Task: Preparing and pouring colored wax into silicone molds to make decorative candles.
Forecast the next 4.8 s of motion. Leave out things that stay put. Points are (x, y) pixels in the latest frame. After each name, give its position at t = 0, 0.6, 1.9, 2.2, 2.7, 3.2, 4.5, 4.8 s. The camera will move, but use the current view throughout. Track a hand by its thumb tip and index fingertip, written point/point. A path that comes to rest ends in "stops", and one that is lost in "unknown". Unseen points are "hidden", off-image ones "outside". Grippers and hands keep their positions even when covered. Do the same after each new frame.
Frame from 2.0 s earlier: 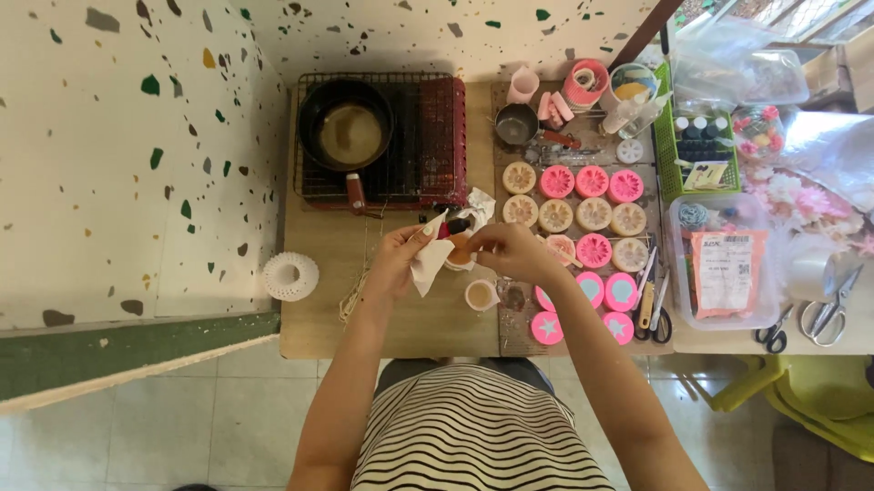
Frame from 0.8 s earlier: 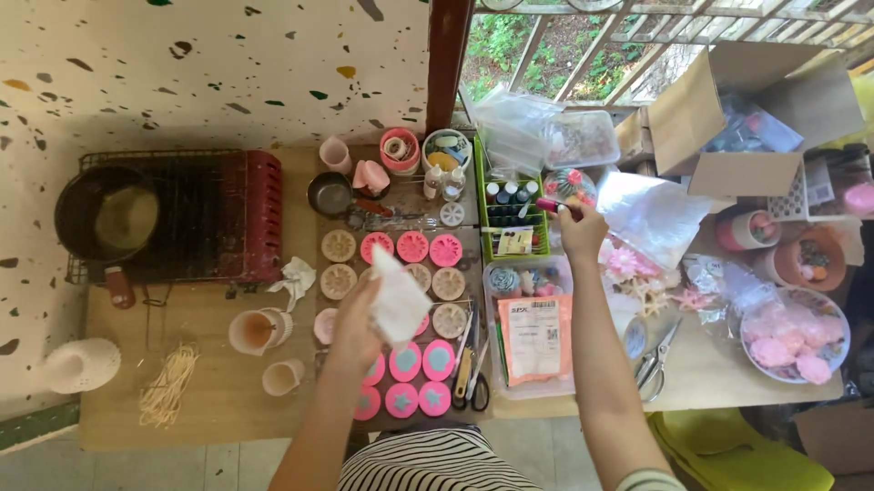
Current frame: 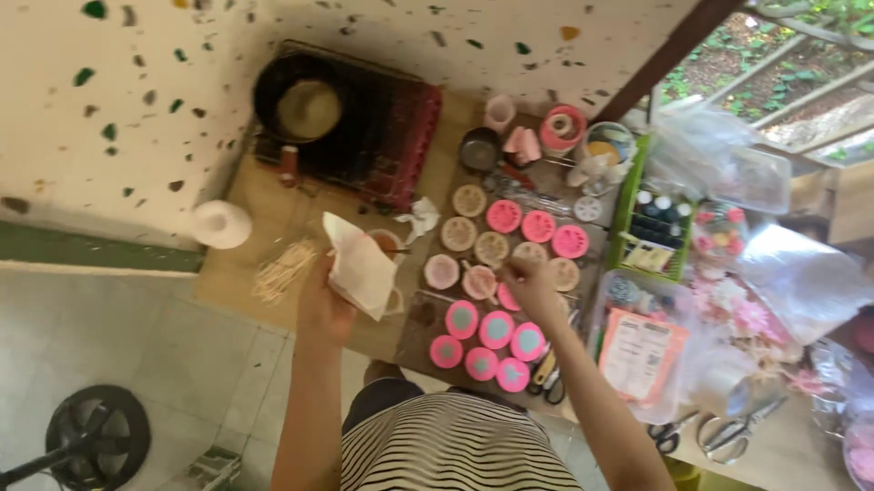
white paper tissue: (361, 267) (250, 300) (278, 267) (274, 264) (275, 260) (275, 258) (306, 291) (303, 298)
long metal spoon: (399, 251) (382, 248) (372, 249) (375, 246) (376, 244) (377, 244) (395, 236) (395, 236)
left hand: (331, 253)/(350, 241) (220, 291)/(241, 277) (241, 257)/(268, 244) (233, 257)/(263, 243) (233, 253)/(264, 237) (231, 252)/(264, 235) (288, 292)/(297, 274) (292, 298)/(295, 286)
right hand: (506, 271)/(505, 264) (399, 247)/(400, 244) (388, 245)/(391, 243) (389, 244)/(394, 243) (388, 243)/(392, 240) (392, 248)/(395, 245) (314, 304)/(320, 306) (303, 306)/(309, 305)

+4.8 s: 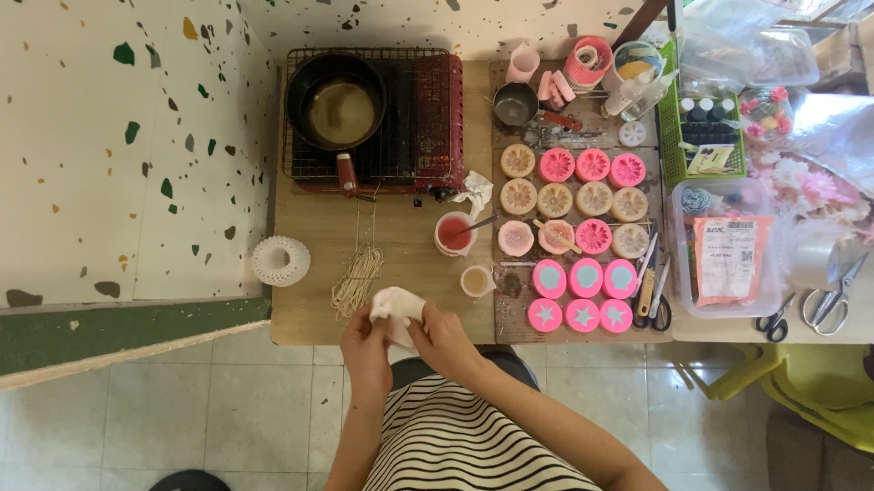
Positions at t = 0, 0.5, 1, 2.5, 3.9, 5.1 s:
white paper tissue: (397, 314) (423, 312) (440, 298) (324, 313) (319, 314) (327, 303)
long metal spoon: (474, 226) (474, 226) (474, 226) (454, 230) (456, 227) (494, 262)
left hand: (383, 317)/(379, 304) (401, 328)/(411, 306) (423, 318)/(429, 290) (303, 319)/(325, 317) (300, 320)/(316, 314) (308, 309)/(322, 301)
right hand: (408, 322)/(411, 319) (436, 313)/(424, 276) (441, 302)/(431, 301) (454, 225)/(456, 222) (457, 226)/(459, 224) (522, 309)/(513, 286)

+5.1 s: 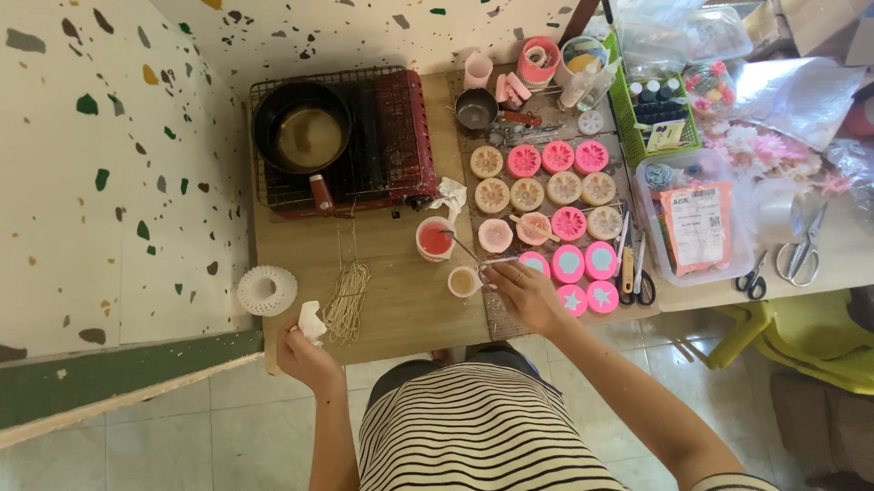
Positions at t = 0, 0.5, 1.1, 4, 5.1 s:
white paper tissue: (311, 322) (313, 318) (307, 330) (437, 303) (446, 341)
long metal spoon: (463, 248) (460, 256) (459, 252) hidden (445, 239)
left hand: (293, 331)/(306, 321) (295, 327)/(306, 319) (289, 342)/(295, 331) (421, 305)/(414, 294) (417, 329)/(402, 316)
right hand: (500, 291)/(487, 269) (497, 303)/(481, 280) (490, 296)/(481, 277) (687, 194)/(688, 183) (460, 243)/(453, 227)

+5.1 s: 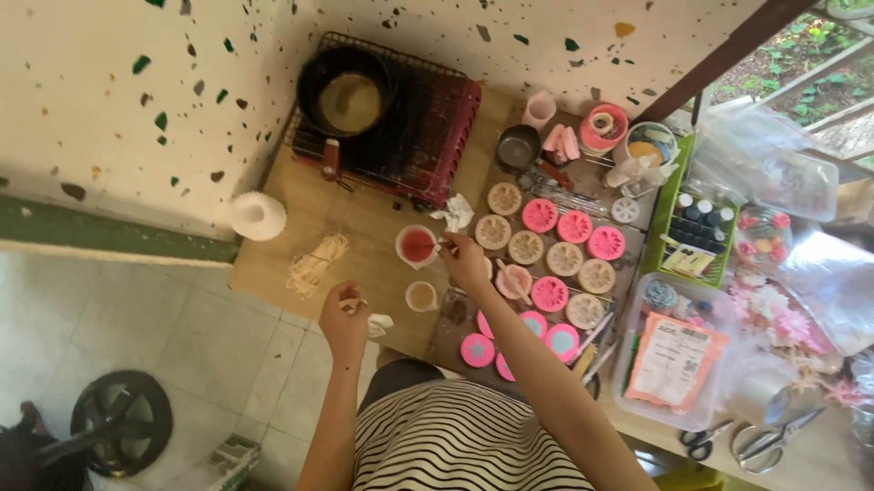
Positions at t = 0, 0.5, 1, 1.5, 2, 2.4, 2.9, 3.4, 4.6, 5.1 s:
white paper tissue: (378, 325) (386, 296) (387, 291) (375, 296) (375, 293) (376, 296) (360, 295) (361, 302) (396, 276) (399, 275)
long metal spoon: (437, 245) (437, 245) (437, 245) (437, 245) (437, 245) (421, 239) (432, 264) (471, 318) (455, 337) (455, 337)
left hand: (359, 301)/(353, 283) (398, 276)/(399, 248) (397, 274)/(404, 240) (377, 270)/(382, 251) (378, 269)/(377, 249) (379, 272)/(383, 251) (373, 274)/(378, 250) (368, 278)/(378, 256) (417, 265)/(408, 226) (419, 265)/(413, 226)
right hand: (440, 248)/(443, 232) (422, 246)/(419, 241) (422, 238)/(425, 237) (469, 255)/(477, 236) (544, 273)/(545, 268) (427, 238)/(431, 229) (435, 315)/(433, 289) (484, 331)/(483, 320) (464, 256)/(464, 246) (454, 252)/(455, 239)

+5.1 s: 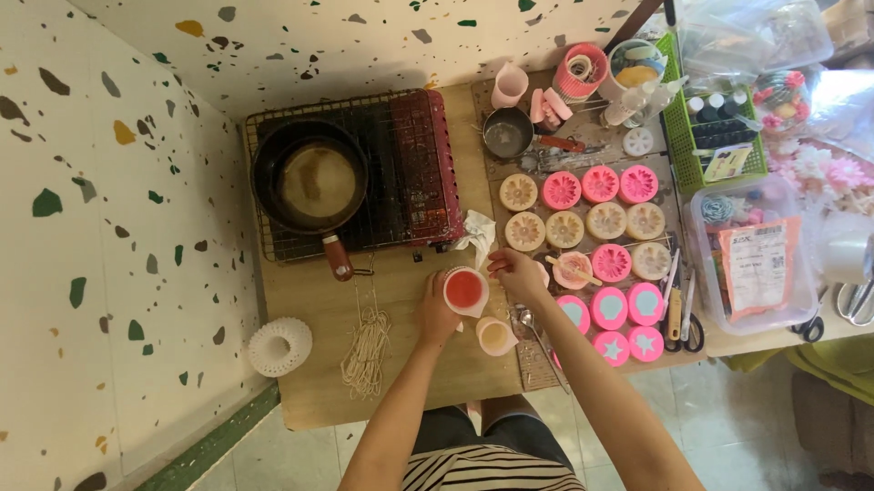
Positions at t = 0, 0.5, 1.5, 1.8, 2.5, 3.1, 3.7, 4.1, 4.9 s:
white paper tissue: (459, 327) hidden hidden hidden (474, 334) (489, 295) (491, 301) (497, 344) (456, 317)
plastic pouring beaker of red-pink wax: (464, 291) (495, 323) outside outside (713, 375) (632, 317) (611, 317) (584, 325) (581, 317)
left hand: (472, 306)/(446, 269) (485, 330)/(475, 277) (592, 447)/(678, 363) (616, 438)/(716, 357) (487, 290)/(498, 278) (507, 273)/(509, 266) (506, 275)/(505, 265) (527, 329)/(527, 314) (470, 290)/(466, 291)
right hand: (499, 273)/(492, 258) (514, 323)/(500, 253) (581, 435)/(631, 352) (621, 448)/(664, 374) (620, 359)/(664, 323) (587, 327)/(613, 302) (574, 329)/(597, 303) (544, 334)/(559, 311) (559, 324)/(600, 300)

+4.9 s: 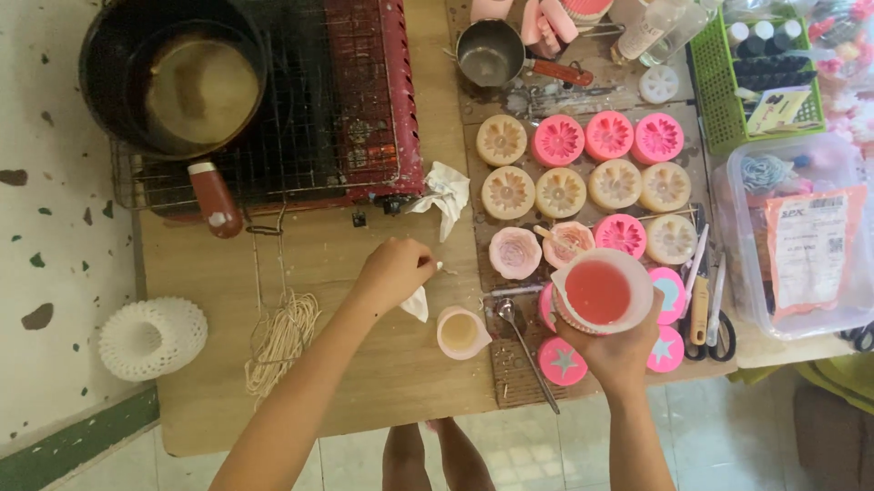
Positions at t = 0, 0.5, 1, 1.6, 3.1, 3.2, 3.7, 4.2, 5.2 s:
white paper tissue: (415, 303) (414, 299) (441, 292) (479, 286) (453, 279) (450, 280) (437, 279) (432, 281) (425, 278)
plastic pouring beaker of red-pink wax: (601, 292) (590, 283) (587, 279) (599, 281) (590, 281) (592, 281) (599, 280) stops
left hand: (435, 265)/(430, 268) (434, 265)/(431, 259) (463, 260)/(467, 243) (483, 255)/(489, 240) (458, 249)/(463, 246) (455, 249)/(461, 245) (443, 249)/(450, 245) stops
right hand: (555, 311)/(613, 275) (569, 314)/(624, 269) (572, 313)/(625, 266) (575, 315)/(630, 269) (583, 315)/(630, 264) (584, 315)/(632, 264) (588, 319)/(641, 263) (589, 319)/(646, 263) (591, 312)/(654, 258)

